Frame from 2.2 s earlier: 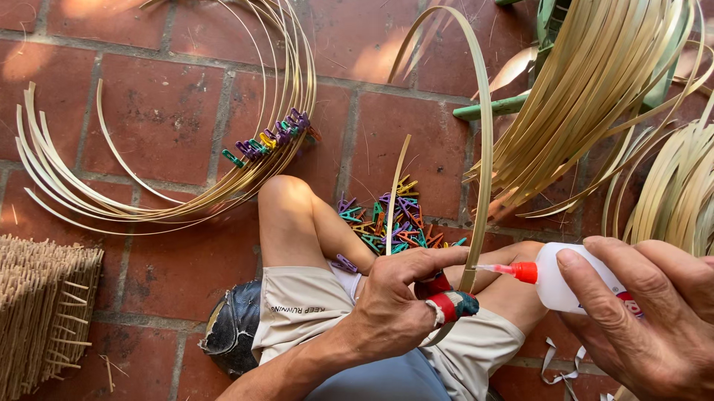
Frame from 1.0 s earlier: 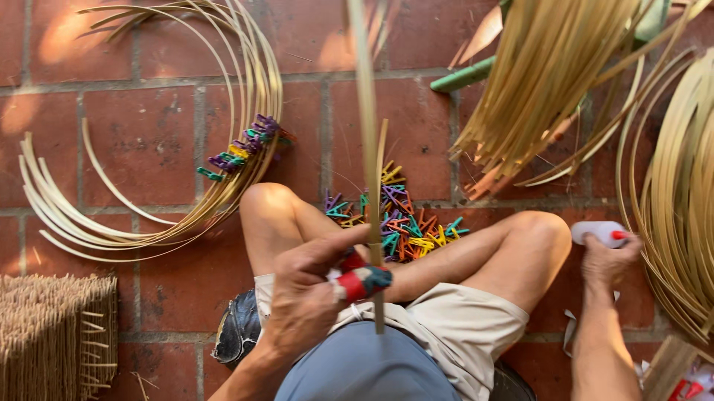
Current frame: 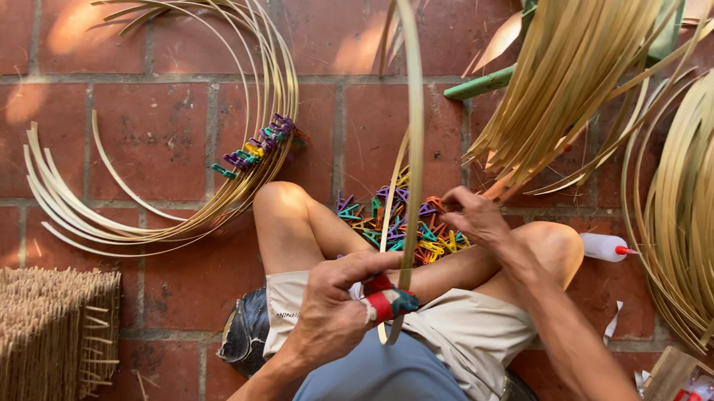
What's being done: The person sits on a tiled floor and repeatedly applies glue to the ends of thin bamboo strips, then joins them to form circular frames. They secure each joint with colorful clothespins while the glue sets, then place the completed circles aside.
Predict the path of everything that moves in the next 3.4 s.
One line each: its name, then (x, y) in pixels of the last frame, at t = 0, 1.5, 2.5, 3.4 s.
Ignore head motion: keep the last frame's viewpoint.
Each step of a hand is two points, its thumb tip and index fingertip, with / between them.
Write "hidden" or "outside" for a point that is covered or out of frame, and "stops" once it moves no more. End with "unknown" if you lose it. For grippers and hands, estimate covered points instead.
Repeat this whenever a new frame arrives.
thin curved bamboo strip: (415, 117) (440, 91) (128, 103) (254, 98)
thin curved bamboo strip: (385, 228) (362, 224) (299, 257) (100, 233)
orange clothespin: (441, 205) (442, 291) (232, 205) hidden
purple clothespin: hidden hidden (60, 218) (211, 173)
left hand: (405, 301)/(406, 258) (409, 315)/(418, 276) (161, 257)/(168, 234) (216, 184)/(213, 181)
right hand: (442, 217)/(443, 197) (458, 164)/(461, 172) (515, 152)/(523, 119) (483, 230)/(488, 220)

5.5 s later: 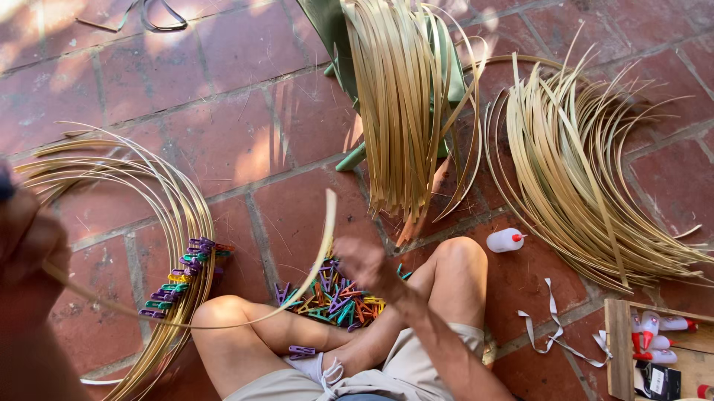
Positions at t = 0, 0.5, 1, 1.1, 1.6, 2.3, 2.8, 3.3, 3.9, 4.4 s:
thin curved bamboo strip: hidden (246, 272) (234, 216) (228, 217) (216, 237) (197, 258) (218, 356) (166, 359) (201, 352) (219, 262)
thin curved bamboo strip: hidden hidden (359, 65) (354, 44) (320, 49) (185, 133) (115, 180) outside (134, 167) (222, 152)
right hand: (349, 256)/(345, 248) (397, 116)/(394, 113) (359, 82)/(363, 84) (357, 68)/(362, 71) (312, 58)/(317, 49) (175, 125)/(188, 114) (95, 177)/(106, 158) outside (122, 137)/(128, 137) (249, 266)/(238, 236)

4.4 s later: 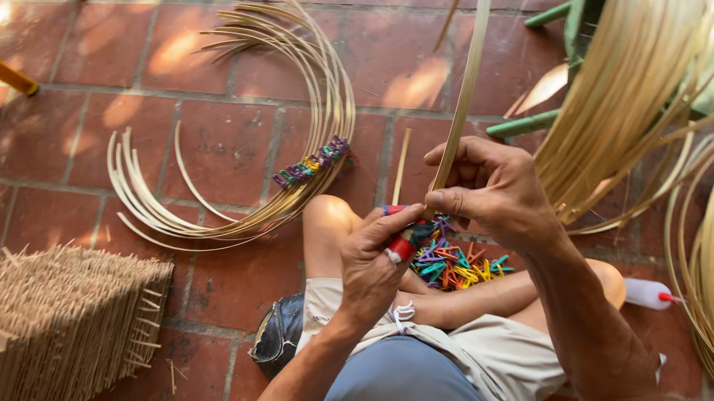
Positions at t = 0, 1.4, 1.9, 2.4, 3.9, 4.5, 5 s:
white glue bottle with red nozzle: (647, 294) (647, 294) (647, 294) (662, 295) (579, 288) (575, 288) (695, 262)
thin curved bamboo strip: (398, 178) (412, 223) (430, 272) (443, 257) (394, 229) (394, 229) (408, 219)
thin curved bamboo strip: (472, 67) (459, 132) (412, 133) (418, 147) (482, 126) (481, 127) (460, 113)
left hand: (416, 237)/(419, 209) (456, 302)/(457, 252) (395, 297)/(394, 258) (423, 316)/(424, 268) (471, 306)/(478, 247) (467, 307)/(478, 250) (452, 291)/(455, 241)
right hand: (434, 197)/(431, 162) (457, 279)/(445, 225) (652, 336)/(677, 346) (651, 280)/(691, 284) (588, 322)/(581, 263) (584, 322)/(568, 270) (682, 281)/(702, 270)

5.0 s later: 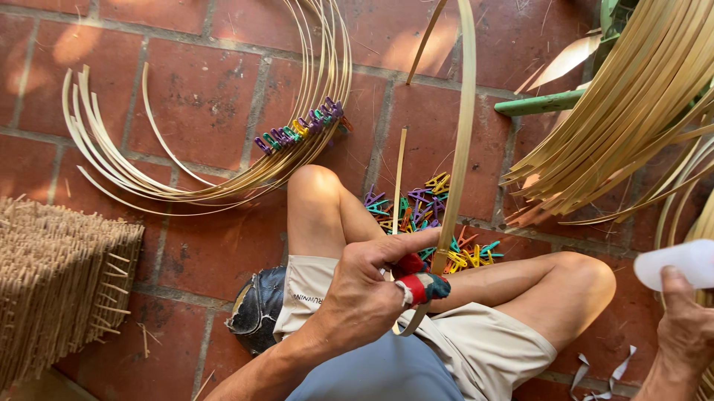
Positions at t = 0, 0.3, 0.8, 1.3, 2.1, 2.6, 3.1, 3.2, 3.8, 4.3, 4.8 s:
white glue bottle with red nozzle: (678, 265) (624, 307) (619, 311) stops
thin curved bamboo strip: (396, 206) (416, 214) (429, 254) (398, 220) (392, 219) (399, 338) (395, 225) (393, 227) (382, 207) (65, 220) (9, 143)
thin curved bamboo strip: (467, 89) (439, 100) (427, 129) (430, 115) (455, 114) (437, 127) (486, 107) (493, 109) (480, 103) (269, 19) (264, 49)
orange clothespin: hidden hidden hidden (477, 233) (458, 284) (442, 297) (468, 301) (470, 310) (469, 327) (306, 199) (228, 138)
yellow clothespin: hidden hidden hidden hidden hidden (462, 230) (553, 150) (508, 201) (374, 272) outside (211, 122)
left hand: (436, 288)/(445, 233) (414, 279)/(419, 233) (403, 300)/(403, 259) (407, 295)/(411, 255) (413, 301)/(427, 262) (408, 317)/(417, 276) (424, 311)/(437, 293) (424, 316)/(439, 299) (389, 315)/(410, 294) outside (216, 130)/(222, 137)
right hand: (659, 281)/(680, 272) (612, 299)/(648, 304) (512, 262)/(512, 257) (479, 246)/(486, 228) (462, 316)/(461, 265) (477, 227)/(471, 220) (552, 167)/(562, 132) (501, 217)/(493, 183) (373, 299)/(374, 239) (546, 214)/(548, 208) (517, 245)/(518, 236)

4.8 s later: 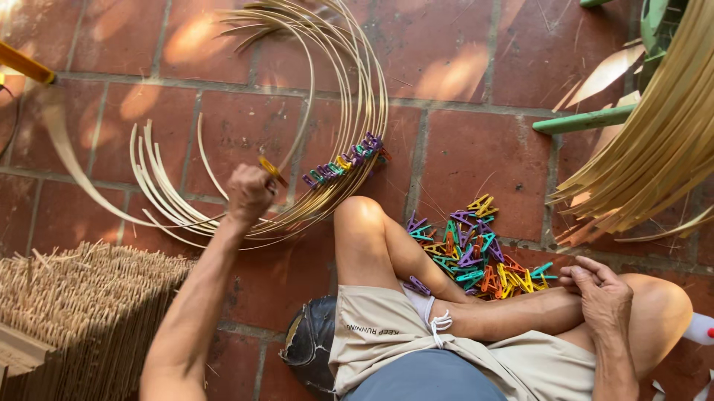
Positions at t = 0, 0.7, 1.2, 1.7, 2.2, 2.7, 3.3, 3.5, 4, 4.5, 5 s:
thin curved bamboo strip: hidden hidden (688, 216) (677, 214) (519, 203) (530, 193) (541, 182) (534, 193) (486, 218) (443, 260) (429, 268)
thin curved bamboo strip: hidden hidden hidden hidden hidden hidden outside outside (569, 83) (422, 54) (474, 50)
yellow clothespin: (269, 167) (304, 185) stops
left hand: (269, 171)/(273, 178) (278, 206)/(281, 192) (358, 243)/(363, 227) (455, 219)/(464, 206) (557, 154)/(642, 56) unknown
right hand: (577, 268)/(576, 257) (691, 197)/(693, 192) (707, 149)/(705, 147) (711, 148)/(704, 142) (545, 260)/(547, 255) (691, 193)/(674, 203) outside outside (582, 45)/(556, 53) (412, 2)/(408, 15) (457, 137)/(437, 110)

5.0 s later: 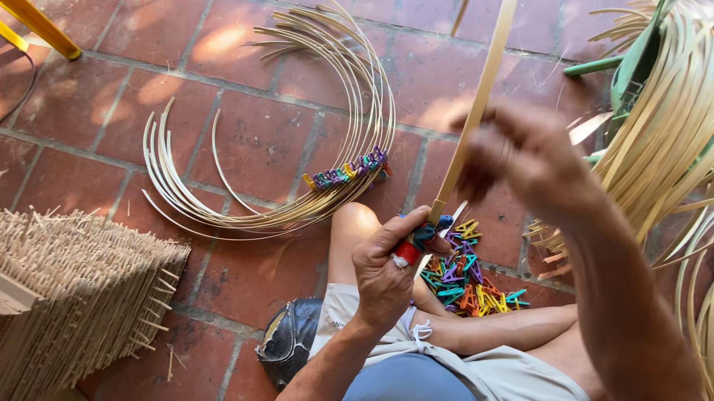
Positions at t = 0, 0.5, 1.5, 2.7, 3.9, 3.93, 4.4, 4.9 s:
white glue bottle with red nozzle: (662, 379) (662, 379) (662, 379) (706, 347) (637, 340) (636, 339) (638, 341) hidden
thin curved bamboo strip: (430, 254) (496, 214) (497, 261) (488, 281) (475, 258) (474, 258) (473, 258) (481, 258)
thin curved bamboo strip: (486, 84) (568, 106) (541, 193) (521, 180) (553, 183) (554, 182) (556, 183) (530, 179)
left hand: (427, 243)/(430, 214) (472, 259)/(489, 232) (503, 337)/(509, 300) (486, 342)/(490, 305) (516, 348)/(523, 302) (516, 348)/(523, 302) (515, 351)/(523, 305) (490, 338)/(493, 298)
right hand: (469, 142)/(454, 123) (505, 231)/(511, 163) (524, 310)/(509, 255) (684, 354)/outside (626, 372)/(615, 311) stops

